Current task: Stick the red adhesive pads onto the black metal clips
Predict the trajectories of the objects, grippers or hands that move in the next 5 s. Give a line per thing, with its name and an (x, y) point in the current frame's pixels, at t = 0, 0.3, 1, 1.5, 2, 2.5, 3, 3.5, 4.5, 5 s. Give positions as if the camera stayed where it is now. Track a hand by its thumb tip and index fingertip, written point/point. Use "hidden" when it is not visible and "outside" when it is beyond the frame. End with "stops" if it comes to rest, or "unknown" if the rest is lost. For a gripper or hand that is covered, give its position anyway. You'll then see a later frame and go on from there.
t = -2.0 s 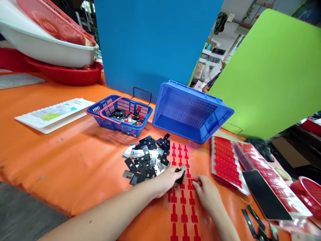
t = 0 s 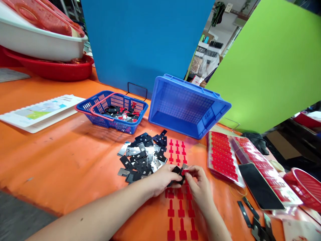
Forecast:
black metal clip: (183, 174) (183, 174) (183, 174) (183, 174) (183, 174) (182, 174) (181, 174) (182, 176) (184, 176) (176, 160)
red adhesive pad: (184, 173) (184, 173) (184, 172) (184, 172) (183, 172) (183, 172) (183, 171) (184, 170) (185, 171) (178, 155)
left hand: (184, 179)/(183, 176) (185, 179)/(183, 176) (184, 179)/(182, 175) (184, 179)/(182, 176) (183, 179)/(181, 176) (183, 178)/(183, 176) (185, 173)/(185, 176) (187, 176)/(184, 180) (186, 178)/(185, 182) (178, 160)/(179, 161)
right hand: (188, 174)/(188, 172) (188, 174)/(188, 172) (188, 173)/(188, 172) (187, 173)/(187, 171) (187, 173)/(186, 172) (187, 173)/(186, 171) (186, 173)/(186, 173) (189, 169)/(189, 172) (189, 167)/(187, 174) (196, 166)/(191, 169)

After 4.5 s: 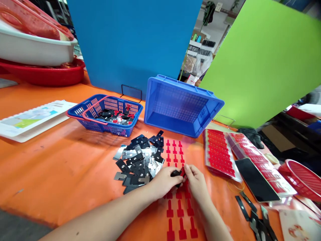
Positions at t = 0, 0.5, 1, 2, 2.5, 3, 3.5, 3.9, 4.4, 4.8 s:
clear sheet of red adhesive pads: (179, 193) (179, 193) (179, 193) (185, 181) (181, 184) stops
black metal clip: (181, 176) (173, 160) hidden hidden hidden hidden hidden hidden hidden hidden
red adhesive pad: (183, 171) (175, 155) hidden hidden hidden hidden hidden hidden hidden hidden
black metal clip: hidden hidden hidden (175, 156) (175, 166) (176, 166) (178, 168) stops
left hand: (184, 178)/(182, 182) (174, 161)/(175, 162) (150, 126)/(152, 124) (174, 167)/(180, 158) (177, 169)/(178, 163) (177, 171)/(179, 166) (178, 175)/(182, 169) (179, 171)/(183, 167) (181, 175)/(184, 165) (181, 175)/(184, 165)
right hand: (186, 166)/(184, 174) (193, 165)/(189, 169) (187, 170)/(182, 175) (172, 190)/(171, 186) (173, 188)/(172, 181) (173, 188)/(170, 184) (185, 178)/(185, 174) (184, 166)/(187, 165) (182, 169)/(183, 166) (182, 168)/(182, 166)

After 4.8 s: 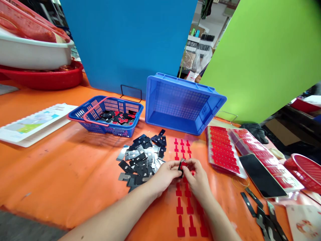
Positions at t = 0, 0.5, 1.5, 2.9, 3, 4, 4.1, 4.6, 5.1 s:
left hand: (184, 173)/(187, 163) (184, 174)/(188, 164) (185, 174)/(188, 165) (186, 170)/(188, 168) (186, 170)/(188, 170) (186, 171)/(187, 169) (186, 170)/(187, 170) (184, 171)/(187, 169) (145, 155)/(143, 152)
right hand: (185, 167)/(185, 164) (185, 167)/(186, 164) (185, 167)/(184, 165) (186, 167)/(184, 166) (187, 166)/(186, 165) (187, 164)/(186, 165) (186, 165)/(188, 160) (192, 160)/(186, 163) (181, 172)/(176, 165)

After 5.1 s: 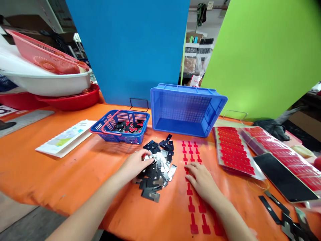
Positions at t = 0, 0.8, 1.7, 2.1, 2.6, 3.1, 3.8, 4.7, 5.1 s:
clear sheet of red adhesive pads: (196, 181) (194, 181) (191, 178) (190, 174) (188, 173) (220, 172) (194, 181) stops
black metal clip: hidden (190, 171) (182, 159) (169, 148) (165, 148) (162, 147) (175, 156) (182, 157) (183, 157)
left hand: (153, 159)/(151, 156) (190, 166)/(190, 162) (181, 155)/(180, 150) (168, 145)/(167, 141) (163, 144)/(163, 140) (159, 143)/(161, 138) (172, 150)/(172, 150) (171, 150)/(176, 151) (174, 149)/(181, 150)
right hand: (189, 174)/(185, 167) (210, 205)/(206, 201) (201, 184)/(193, 177) (185, 203)/(171, 196) (182, 194)/(180, 194) (238, 153)/(233, 149) (180, 159)/(178, 163) (186, 162)/(185, 166) (189, 163)/(189, 169)

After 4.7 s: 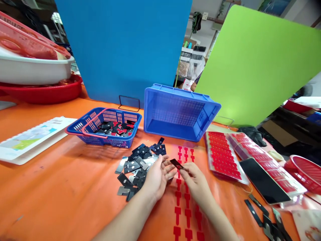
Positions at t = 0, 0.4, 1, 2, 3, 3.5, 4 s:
black metal clip: (177, 165) (177, 164) (164, 152) (179, 170) (177, 167) (179, 168) hidden
black metal clip: hidden (174, 204) (172, 200) (171, 173) (172, 167) (175, 170) hidden
left hand: (165, 157)/(169, 158) (168, 156)/(176, 157) (168, 156)/(168, 156) (179, 168)/(183, 169) (178, 166)/(181, 168) (180, 168)/(183, 171) unknown
right hand: (181, 171)/(179, 175) (184, 171)/(183, 177) (174, 200)/(181, 197) (193, 165)/(191, 163) (183, 186)/(182, 184) (184, 187)/(182, 186) (192, 187)/(191, 187)

